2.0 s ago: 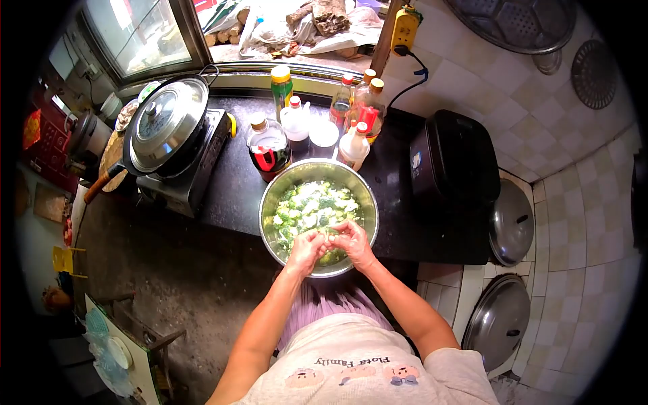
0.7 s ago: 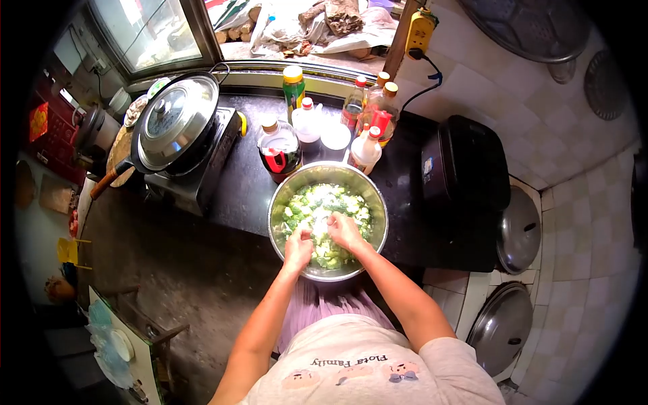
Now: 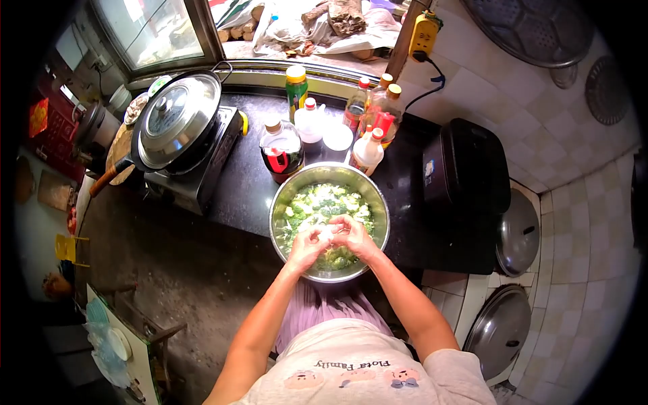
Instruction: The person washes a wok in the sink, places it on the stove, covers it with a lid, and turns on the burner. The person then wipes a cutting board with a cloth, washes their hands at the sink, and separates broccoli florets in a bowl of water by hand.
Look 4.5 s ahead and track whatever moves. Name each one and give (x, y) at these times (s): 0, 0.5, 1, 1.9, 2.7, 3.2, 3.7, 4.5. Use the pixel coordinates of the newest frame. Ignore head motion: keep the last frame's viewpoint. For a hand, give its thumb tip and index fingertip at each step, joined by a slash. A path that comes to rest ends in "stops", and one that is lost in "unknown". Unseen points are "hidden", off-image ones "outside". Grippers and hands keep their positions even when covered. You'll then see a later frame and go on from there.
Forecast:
left hand: (329, 239)/(330, 232) (326, 244)/(324, 246) (326, 253)/(321, 257) (329, 254)/(324, 261) (311, 240)/(310, 232) (314, 229)/(313, 218) (313, 233)/(314, 230) (314, 243)/(310, 243)
right hand: (332, 236)/(332, 225) (331, 246)/(331, 241) (330, 257)/(328, 250) (333, 260)/(333, 253) (328, 230)/(326, 222) (320, 226)/(320, 220) (317, 232)/(316, 230) (328, 243)/(331, 237)

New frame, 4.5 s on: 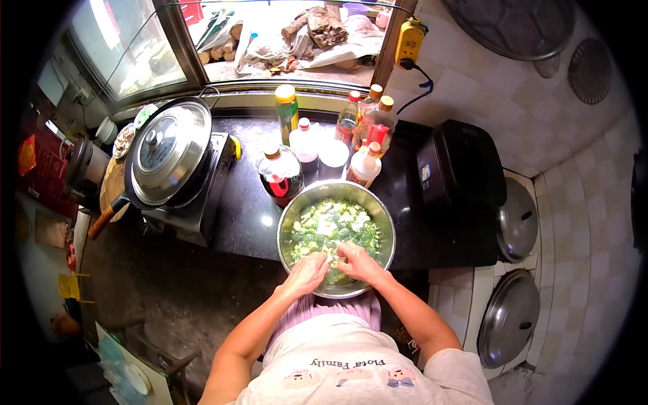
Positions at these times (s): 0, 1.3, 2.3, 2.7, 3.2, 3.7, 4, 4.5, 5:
left hand: (325, 262)/(321, 263) (324, 261)/(318, 237) (319, 272)/(326, 262) (331, 258)/(330, 251) (327, 264)/(323, 263) (321, 262)/(322, 252) (329, 257)/(307, 233) (331, 274)/(322, 247) (317, 267)/(324, 259)
right hand: (338, 260)/(341, 254) (346, 254)/(353, 232) (354, 251)/(350, 242) (335, 259)/(336, 252) (330, 266)/(333, 267) (348, 257)/(345, 249) (350, 239)/(361, 220) (359, 249)/(368, 232) (353, 245)/(348, 232)

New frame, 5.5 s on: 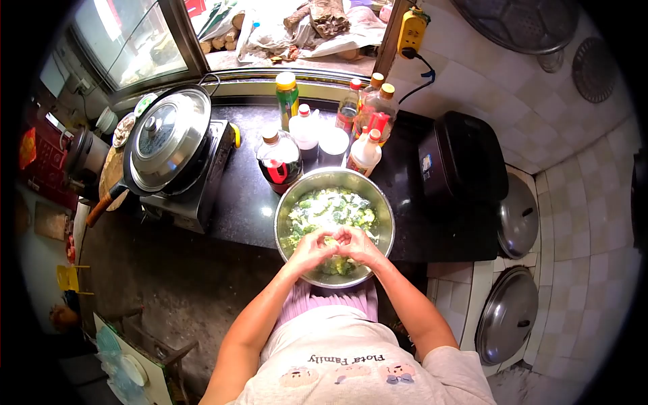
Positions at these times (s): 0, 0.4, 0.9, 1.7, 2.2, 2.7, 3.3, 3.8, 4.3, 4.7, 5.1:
left hand: (333, 247)/(334, 239) (332, 239)/(333, 238) (330, 237)/(324, 235) (335, 229)/(314, 201) (323, 246)/(308, 214) (328, 232)/(319, 209) (324, 248)/(324, 232) (326, 243)/(324, 237) (334, 235)/(335, 236) (329, 243)/(330, 235) (334, 230)/(333, 224)
right hand: (332, 249)/(335, 239) (337, 243)/(333, 240) (334, 244)/(333, 239) (338, 212)/(345, 200) (361, 229)/(362, 212) (352, 227)/(353, 209) (354, 240)/(351, 225) (335, 232)/(338, 232) (344, 233)/(340, 233) (345, 244)/(345, 237) (350, 236)/(352, 219)

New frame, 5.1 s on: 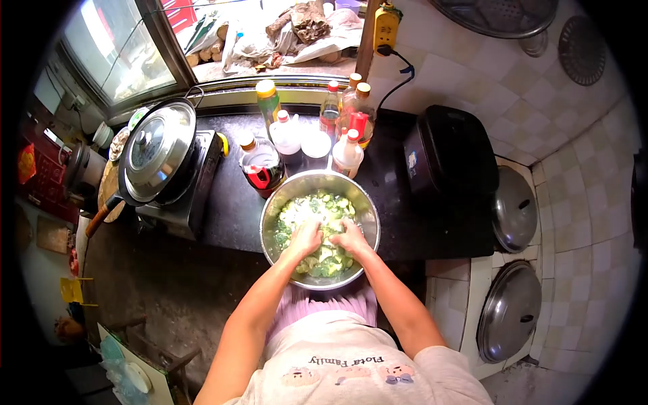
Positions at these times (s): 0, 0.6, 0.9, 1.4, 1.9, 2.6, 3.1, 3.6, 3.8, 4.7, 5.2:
left hand: (320, 233)/(318, 227) (303, 243)/(304, 235) (307, 244)/(284, 224) (312, 233)/(312, 213) (327, 224)/(319, 211) (315, 234)/(308, 221) (311, 258)/(317, 242) (303, 250)/(305, 239) (307, 244)/(306, 230) (311, 248)/(311, 238) (312, 246)/(310, 236)
right hand: (336, 238)/(339, 220) (336, 237)/(335, 220) (343, 230)/(351, 212) (333, 228)/(333, 209) (325, 209)/(322, 204) (333, 227)/(330, 215) (337, 252)/(330, 238) (318, 238)/(314, 226) (321, 237)/(317, 230) (320, 247)/(316, 234) (331, 235)/(326, 235)

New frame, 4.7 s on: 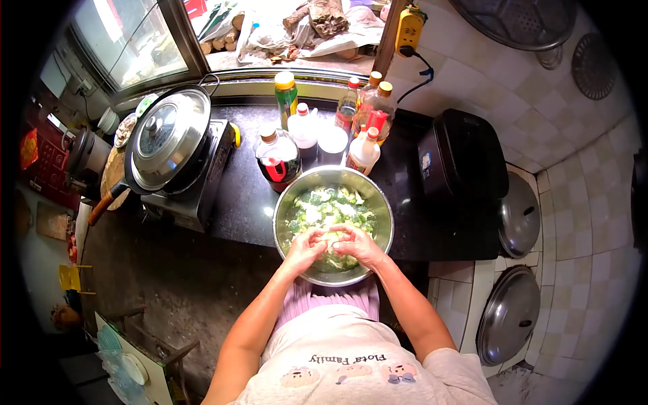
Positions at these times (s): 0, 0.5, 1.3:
right hand: (336, 244)/(332, 230) (348, 232)/(341, 232) (340, 235)/(329, 232)

